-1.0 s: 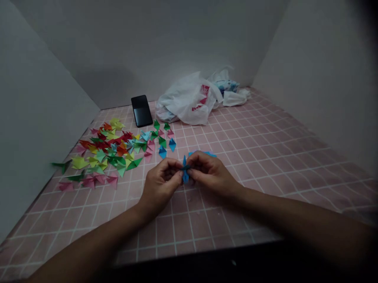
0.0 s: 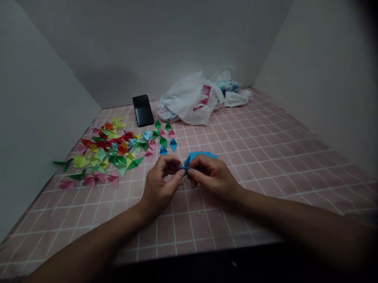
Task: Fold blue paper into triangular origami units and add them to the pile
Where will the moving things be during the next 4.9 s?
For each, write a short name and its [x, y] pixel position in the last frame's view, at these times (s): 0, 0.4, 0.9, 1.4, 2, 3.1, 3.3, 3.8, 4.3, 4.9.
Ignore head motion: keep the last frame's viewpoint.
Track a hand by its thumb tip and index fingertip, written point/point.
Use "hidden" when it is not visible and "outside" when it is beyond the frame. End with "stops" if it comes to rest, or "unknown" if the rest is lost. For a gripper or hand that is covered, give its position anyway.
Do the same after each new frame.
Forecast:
small blue origami piece: [185, 165] [187, 163] [187, 164] [186, 166] [184, 164] [184, 165] [186, 166] [186, 165] [185, 165] [185, 173]
left hand: [183, 171]/[180, 166] [187, 169]/[182, 170] [187, 172]/[184, 171] [183, 168]/[184, 173] [181, 168]/[182, 170] [184, 164]/[183, 171] [187, 166]/[184, 172] [189, 174]/[184, 172] [184, 170]/[184, 173] [183, 171]/[181, 169]

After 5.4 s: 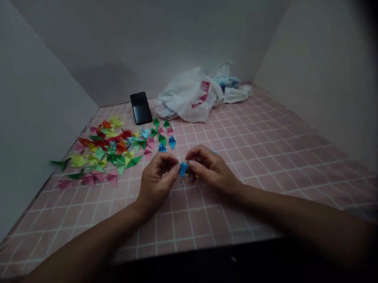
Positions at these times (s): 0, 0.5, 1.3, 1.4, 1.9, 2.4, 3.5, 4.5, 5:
small blue origami piece: [183, 169] [184, 165] [182, 165] [184, 165] [186, 166] [187, 175] [182, 161] [187, 168] [186, 167]
left hand: [180, 166]/[176, 164] [183, 168]/[181, 168] [180, 167]/[180, 167] [181, 167]/[182, 167] [185, 170]/[186, 170] [187, 169]/[181, 178] [184, 165]/[178, 169] [188, 172]/[190, 179] [183, 168]/[186, 178]
right hand: [187, 164]/[187, 164] [187, 168]/[190, 168] [185, 169]/[186, 170] [185, 169]/[187, 164] [184, 168]/[190, 171] [182, 167]/[191, 176] [187, 156]/[186, 161] [187, 163]/[190, 172] [186, 161]/[190, 172]

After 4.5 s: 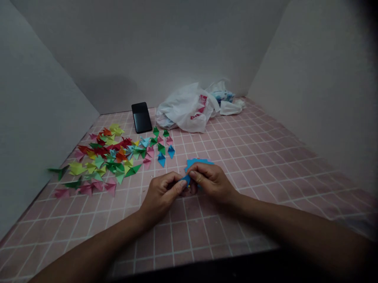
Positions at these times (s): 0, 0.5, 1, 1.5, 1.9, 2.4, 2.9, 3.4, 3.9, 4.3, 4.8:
left hand: [187, 183]/[190, 190] [183, 179]/[186, 189] [184, 180]/[180, 187] [184, 177]/[184, 181] [186, 179]/[182, 179] [184, 182]/[183, 177] [185, 181]/[183, 176] [184, 181]/[181, 176] [184, 181]/[182, 175] [184, 181]/[181, 179] [185, 182]/[183, 183]

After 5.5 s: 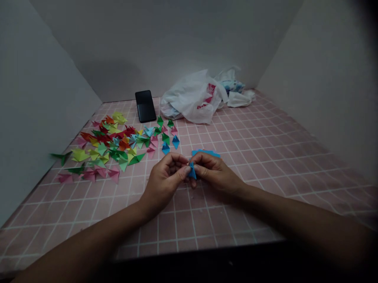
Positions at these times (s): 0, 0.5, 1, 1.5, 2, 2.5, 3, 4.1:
small blue origami piece: [193, 171] [193, 173] [192, 171] [192, 170] [190, 167] [189, 164] [188, 161] [175, 145]
left hand: [193, 168]/[187, 166] [193, 170]/[189, 172] [193, 170]/[191, 171] [193, 170]/[191, 172] [190, 167]/[188, 170] [189, 166]/[186, 172] [188, 165]/[185, 170] [176, 152]/[174, 153]
right hand: [191, 167]/[191, 169] [189, 168]/[194, 174] [191, 166]/[193, 171] [193, 169]/[198, 176] [190, 170]/[195, 178] [191, 170]/[195, 177] [189, 165]/[194, 173] [174, 148]/[179, 150]

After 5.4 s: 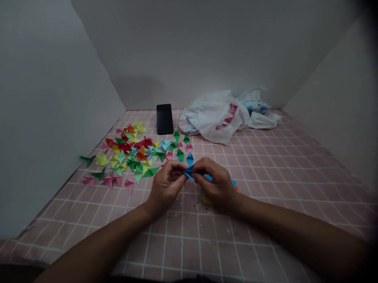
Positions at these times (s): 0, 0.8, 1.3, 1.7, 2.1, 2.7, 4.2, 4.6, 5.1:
small blue origami piece: [189, 172] [190, 174] [190, 174] [190, 175] [191, 176] [189, 179] [187, 184] stops
left hand: [187, 175]/[185, 170] [188, 175]/[185, 172] [189, 175]/[185, 172] [188, 174]/[186, 171] [187, 173]/[190, 174] [188, 176]/[187, 179] [179, 185]/[187, 184] [177, 184]/[181, 187] [182, 183]/[182, 189]
right hand: [193, 173]/[192, 175] [196, 173]/[193, 176] [195, 174]/[193, 178] [195, 175]/[192, 178] [193, 175]/[192, 179] [192, 177]/[188, 182] [189, 182]/[186, 185] [190, 181]/[191, 187] [190, 181]/[191, 187]

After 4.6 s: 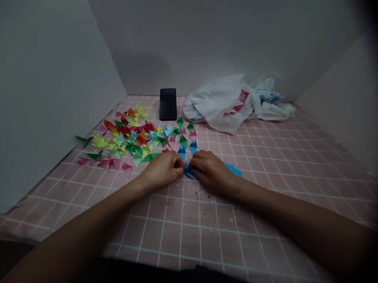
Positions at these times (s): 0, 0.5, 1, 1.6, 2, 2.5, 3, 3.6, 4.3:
small blue origami piece: [188, 170] [188, 171] [188, 171] [189, 171] [188, 170] [180, 172] [173, 170] [170, 170] [165, 170]
left hand: [178, 169]/[183, 173] [183, 168]/[183, 175] [184, 167]/[183, 174] [187, 168]/[183, 173] [180, 163]/[181, 167] [172, 139]/[175, 141] [168, 137]/[172, 138] [167, 135]/[171, 135] [170, 136]/[172, 136]
right hand: [192, 168]/[192, 174] [192, 168]/[192, 174] [192, 169]/[192, 173] [192, 169]/[192, 173] [192, 169]/[192, 173] [185, 170]/[187, 176] [177, 167]/[174, 168] [170, 163]/[171, 166] [221, 154]/[220, 155]

